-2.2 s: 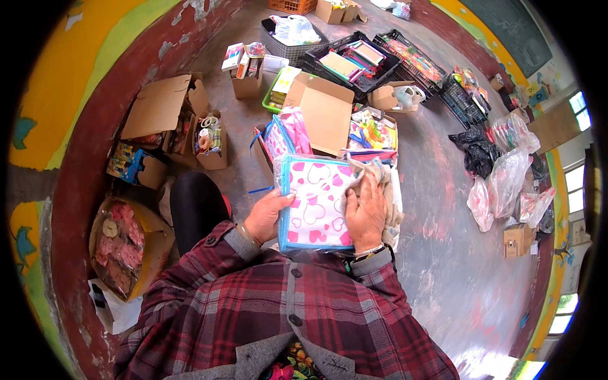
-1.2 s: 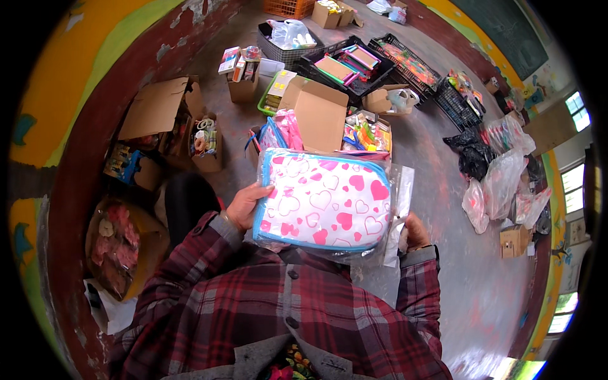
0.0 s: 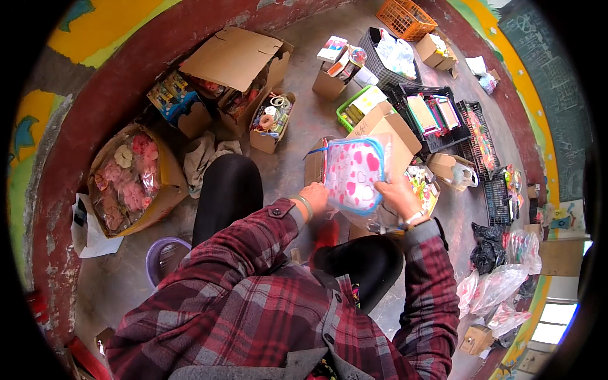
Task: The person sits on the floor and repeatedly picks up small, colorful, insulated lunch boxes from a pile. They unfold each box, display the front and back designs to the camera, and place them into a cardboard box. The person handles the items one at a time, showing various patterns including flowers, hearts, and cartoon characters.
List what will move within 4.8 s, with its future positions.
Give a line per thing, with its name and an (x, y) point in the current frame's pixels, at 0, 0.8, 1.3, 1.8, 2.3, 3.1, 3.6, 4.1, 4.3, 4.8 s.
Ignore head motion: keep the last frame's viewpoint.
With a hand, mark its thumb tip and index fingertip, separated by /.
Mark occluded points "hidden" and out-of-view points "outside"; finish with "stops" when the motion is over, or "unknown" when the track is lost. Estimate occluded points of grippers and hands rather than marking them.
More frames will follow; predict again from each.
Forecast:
pink heart-patterned insulated bag in plastic wrap: (356, 175) (330, 156) (335, 160) (335, 172) (335, 172) (335, 172) hidden hidden hidden hidden
beige wiping cloth: (384, 218) hidden hidden (436, 272) (434, 279) (431, 291) (425, 322) (441, 300) (474, 307) (378, 257)
unwrapped floral insulated bag with silver back: hidden hidden hidden hidden (400, 224) (423, 248) (417, 269) (374, 249) (371, 257) (363, 258)
left hand: (331, 207)/(323, 195) (321, 198)/(320, 198) (321, 200)/(328, 192) (323, 195)/(323, 194) (312, 201)/(315, 199) (322, 202)/(325, 200) (359, 227)/(397, 223) (344, 227)/(356, 223) (346, 230)/(358, 232) (337, 221)/(350, 226)
right hand: (378, 183)/(379, 184) (334, 166)/(335, 168) (333, 160)/(345, 164) (440, 245)/(437, 240) (404, 236)/(404, 230) (449, 271)/(449, 271) (460, 291)/(454, 288) (477, 275)/(473, 272) (505, 303)/(501, 293) (331, 262)/(344, 239)

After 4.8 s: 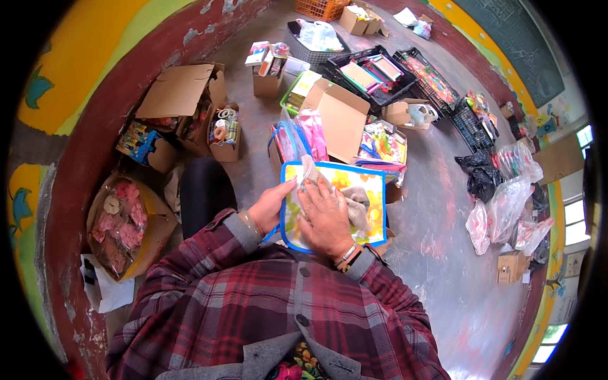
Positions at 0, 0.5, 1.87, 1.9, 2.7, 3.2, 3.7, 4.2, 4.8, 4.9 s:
beige wiping cloth: (344, 198) (366, 196) (399, 157) (401, 158) (432, 201) (440, 211) (431, 205) (415, 208) (443, 210) (462, 216)
unwrapped floral insulated bag with silver back: (333, 206) (324, 208) (364, 90) (367, 90) (380, 123) (390, 149) (388, 141) (380, 144) (437, 141) (483, 156)
bunch of paper product tags: hidden hidden hidden hidden (356, 101) (290, 101) (218, 110) (257, 130) (227, 123) (226, 116)
left hand: (294, 180)/(309, 182) (295, 183)/(307, 187) (341, 57)/(346, 67) (331, 52)/(338, 65) (315, 153)/(326, 144) (262, 134)/(265, 134) (227, 123)/(231, 121) (221, 113)/(242, 107) (224, 122)/(227, 114) (227, 117)/(230, 108)
right hand: (303, 218)/(304, 192) (360, 197)/(361, 191) (397, 114)/(400, 119) (405, 113)/(407, 120) (449, 157)/(440, 150) (452, 174)/(443, 164) (447, 167)/(438, 157) (438, 167)/(431, 169) (474, 180)/(467, 179) (500, 204)/(496, 201)

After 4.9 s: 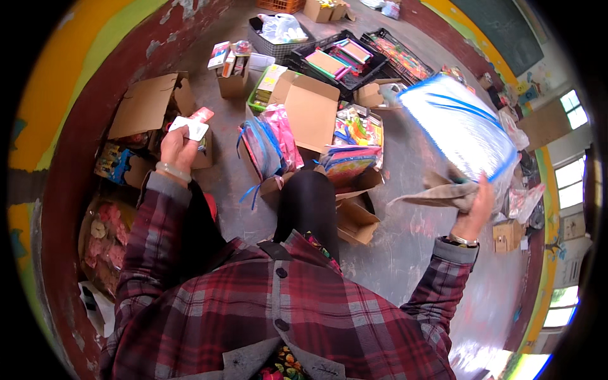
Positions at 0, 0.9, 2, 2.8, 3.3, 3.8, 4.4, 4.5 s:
beige wiping cloth: (443, 195) (422, 181) (285, 150) hidden hidden (377, 176) (360, 193) (357, 196)
unwrapped floral insulated bag with silver back: (458, 128) (404, 116) (247, 131) (250, 140) (248, 139) (254, 147) stops
bunch of paper product tags: (192, 125) (395, 210) stops
left hand: (188, 128)/(190, 118) (252, 138)/(252, 138) (256, 181)/(257, 174) (257, 175)/(256, 169) (260, 173)/(261, 169) (255, 166)/(262, 156) (253, 186)/(258, 181) (253, 187)/(258, 182)
right hand: (483, 178)/(478, 174) (449, 148)/(442, 140) (270, 120)/(272, 123) (262, 156)/(267, 156) (256, 156)/(262, 156) (375, 157)/(371, 153) (359, 170)/(358, 167) (358, 177)/(359, 174)

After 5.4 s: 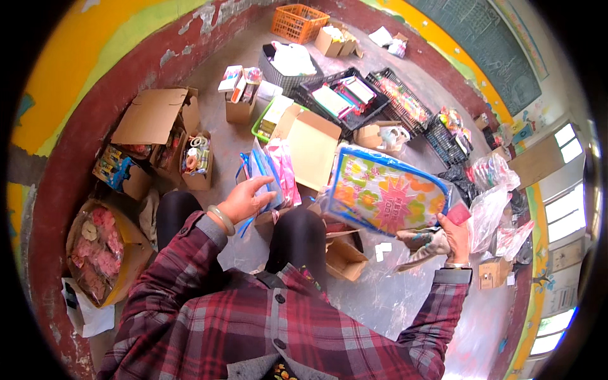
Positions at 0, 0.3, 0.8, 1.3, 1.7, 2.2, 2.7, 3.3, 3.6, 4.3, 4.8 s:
beige wiping cloth: (424, 246) (406, 249) (412, 220) (287, 206) (339, 201) (389, 283) (346, 241) (436, 264) (341, 227) (377, 253) (389, 262)
floral insulated bag in plastic wrap with pink label: (389, 193) (347, 200) (308, 230) (304, 230) (289, 228) (299, 228) (288, 221) (315, 227) (303, 238) (303, 246) (341, 189)
left hand: (272, 197)/(274, 183) (274, 188)/(301, 172) (264, 211)/(277, 208) (246, 210)/(262, 207) (244, 205)/(259, 207) (247, 206)/(260, 208) (245, 205)/(257, 200) (269, 259)/(292, 260) (270, 272)/(296, 271) (264, 273)/(283, 271) (259, 185)/(268, 169)
right hand: (440, 215)/(439, 210) (420, 205)/(416, 202) (425, 190)/(421, 183) (251, 244)/(250, 224) (317, 213)/(322, 204) (406, 267)/(404, 270) (365, 242)/(369, 231) (458, 264)/(466, 253) (343, 229)/(343, 210) (348, 245)/(351, 244) (410, 249)/(415, 233)

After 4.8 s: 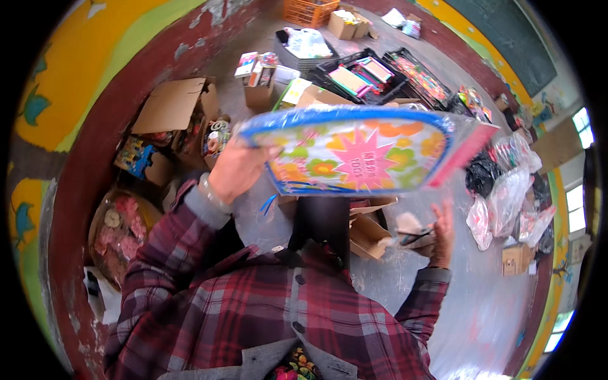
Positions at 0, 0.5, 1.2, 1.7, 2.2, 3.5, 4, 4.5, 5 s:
beige wiping cloth: (413, 236) (428, 209) (340, 183) (300, 171) (298, 177) (370, 157) (376, 206) (372, 205) (383, 211)
floral insulated bag in plastic wrap with pink label: (359, 152) (354, 128) (285, 143) (268, 146) (272, 150) (271, 159) stops
left hand: (277, 150)/(286, 134) (284, 105)/(293, 97) (278, 183)/(277, 184) (276, 184)/(277, 184) (274, 184)/(275, 184) (274, 176)/(272, 177) (275, 178)/(274, 177) (276, 187)/(275, 185) (278, 188)/(276, 187)
right hand: (433, 222)/(438, 206) (431, 175)/(430, 159) (326, 151)/(328, 152) (287, 143)/(293, 144) (290, 154)/(295, 155) (375, 140)/(371, 138) (379, 187)/(376, 179) (376, 184)/(375, 179) (387, 191)/(385, 192)

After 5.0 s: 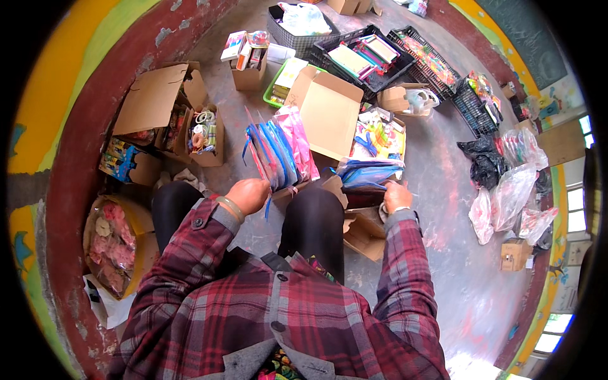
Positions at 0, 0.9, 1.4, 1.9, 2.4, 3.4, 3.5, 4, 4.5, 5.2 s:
beige wiping cloth: (384, 211) (406, 246) (444, 219) (286, 196) (327, 186) (389, 263) (406, 266) (383, 244) (410, 242) (371, 180)
butterfly-patterned insulated bag in plastic wrap: (368, 188) (345, 203) (304, 215) (315, 212) (291, 216) (315, 211) (327, 196) (263, 212) (303, 190) (347, 169)
left hand: (267, 191)/(265, 190) (256, 186)/(284, 168) (273, 203)/(282, 193) (261, 199)/(273, 190) (262, 209)/(273, 190) (260, 201)/(271, 189) (251, 182)/(258, 164) (217, 171)/(238, 161) (239, 153)/(258, 145) (326, 140)/(367, 132)
right hand: (389, 190)/(388, 190) (420, 207)/(415, 205) (459, 199)/(455, 184) (263, 233)/(256, 209) (336, 181)/(335, 164) (376, 240)/(368, 231) (399, 237)/(393, 231) (341, 270)/(329, 253) (428, 210)/(427, 195) (383, 184)/(393, 160)

